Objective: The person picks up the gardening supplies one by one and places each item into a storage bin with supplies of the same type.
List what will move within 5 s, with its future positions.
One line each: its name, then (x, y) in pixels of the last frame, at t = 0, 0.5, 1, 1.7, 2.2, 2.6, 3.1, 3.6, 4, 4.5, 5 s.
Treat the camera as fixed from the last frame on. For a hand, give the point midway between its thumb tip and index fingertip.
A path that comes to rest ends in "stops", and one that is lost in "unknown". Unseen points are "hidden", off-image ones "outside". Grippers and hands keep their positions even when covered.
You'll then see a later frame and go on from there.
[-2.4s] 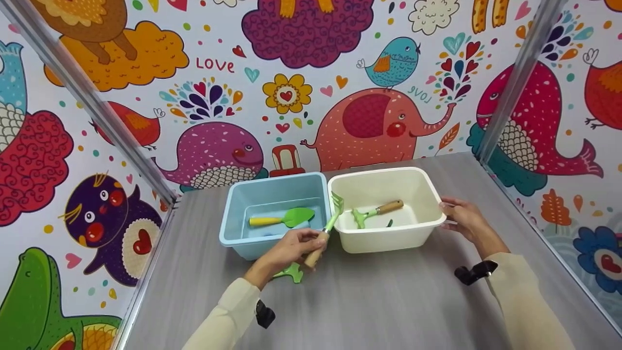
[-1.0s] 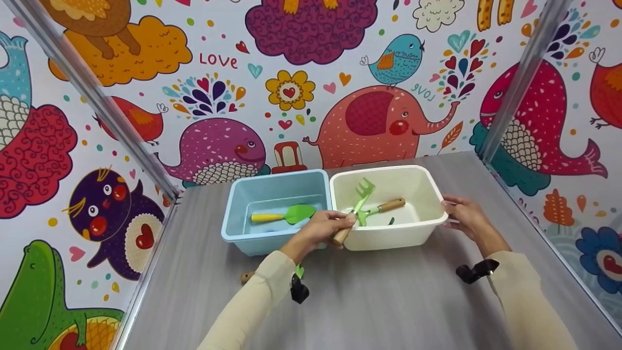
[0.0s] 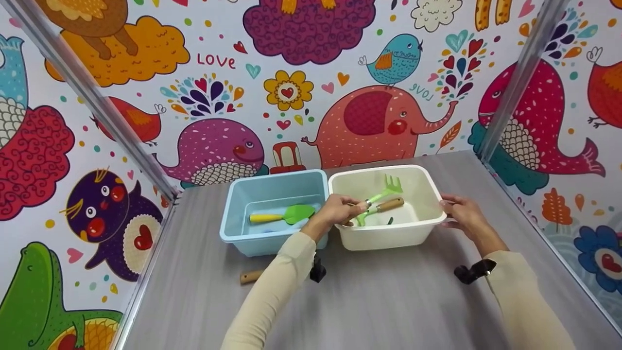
green hand rake with wooden handle: (369, 201) (375, 209) (379, 213) (376, 221) (378, 222) (378, 222) hidden hidden hidden hidden hidden
left hand: (365, 212) (369, 212) (370, 213) (371, 214) (369, 216) (367, 217) (359, 209) (351, 214) (335, 224) (323, 234) (311, 245)

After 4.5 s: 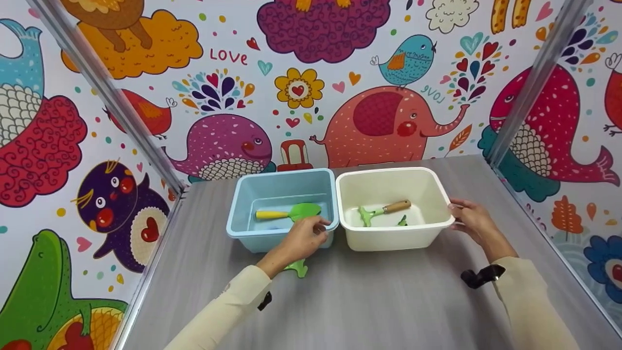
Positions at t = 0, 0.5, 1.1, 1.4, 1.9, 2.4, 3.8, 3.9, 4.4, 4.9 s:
green hand rake with wooden handle: (291, 267) (291, 267) (291, 267) (291, 267) (291, 267) (273, 270) (278, 269) (279, 269) (283, 268) (285, 269)
left hand: (329, 233) (317, 244) (300, 254) (287, 258) (273, 266) (264, 277) (264, 275) (265, 275) (270, 276) (272, 276)

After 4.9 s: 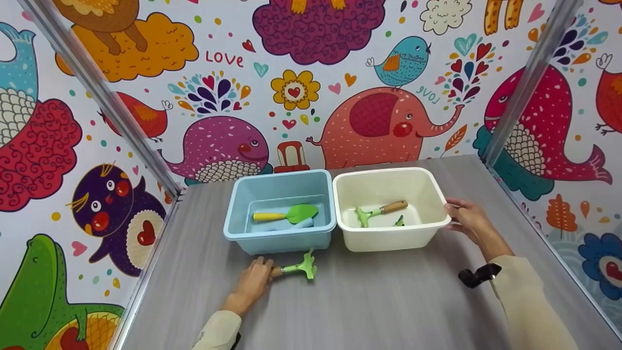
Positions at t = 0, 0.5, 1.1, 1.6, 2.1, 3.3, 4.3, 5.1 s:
green hand rake with wooden handle: (283, 270) (287, 269) (299, 264) (305, 259) (312, 248) (336, 234) (356, 217) (369, 198)
left hand: (269, 278) (273, 275) (288, 270) (294, 266) (301, 258) (324, 247) (343, 231) (357, 216)

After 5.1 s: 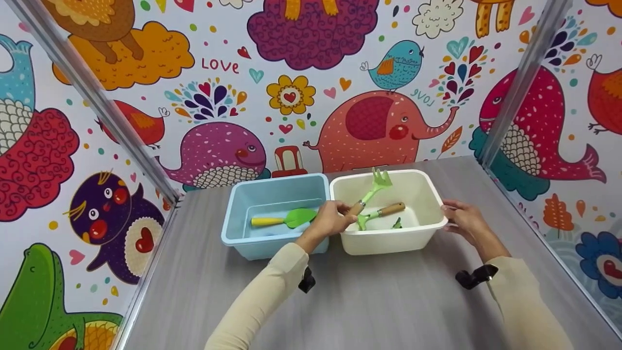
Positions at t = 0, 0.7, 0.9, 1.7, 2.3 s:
green hand rake with wooden handle: (363, 201) (367, 202) (371, 205) (381, 222) (380, 226)
left hand: (355, 220) (360, 219) (364, 219) stops

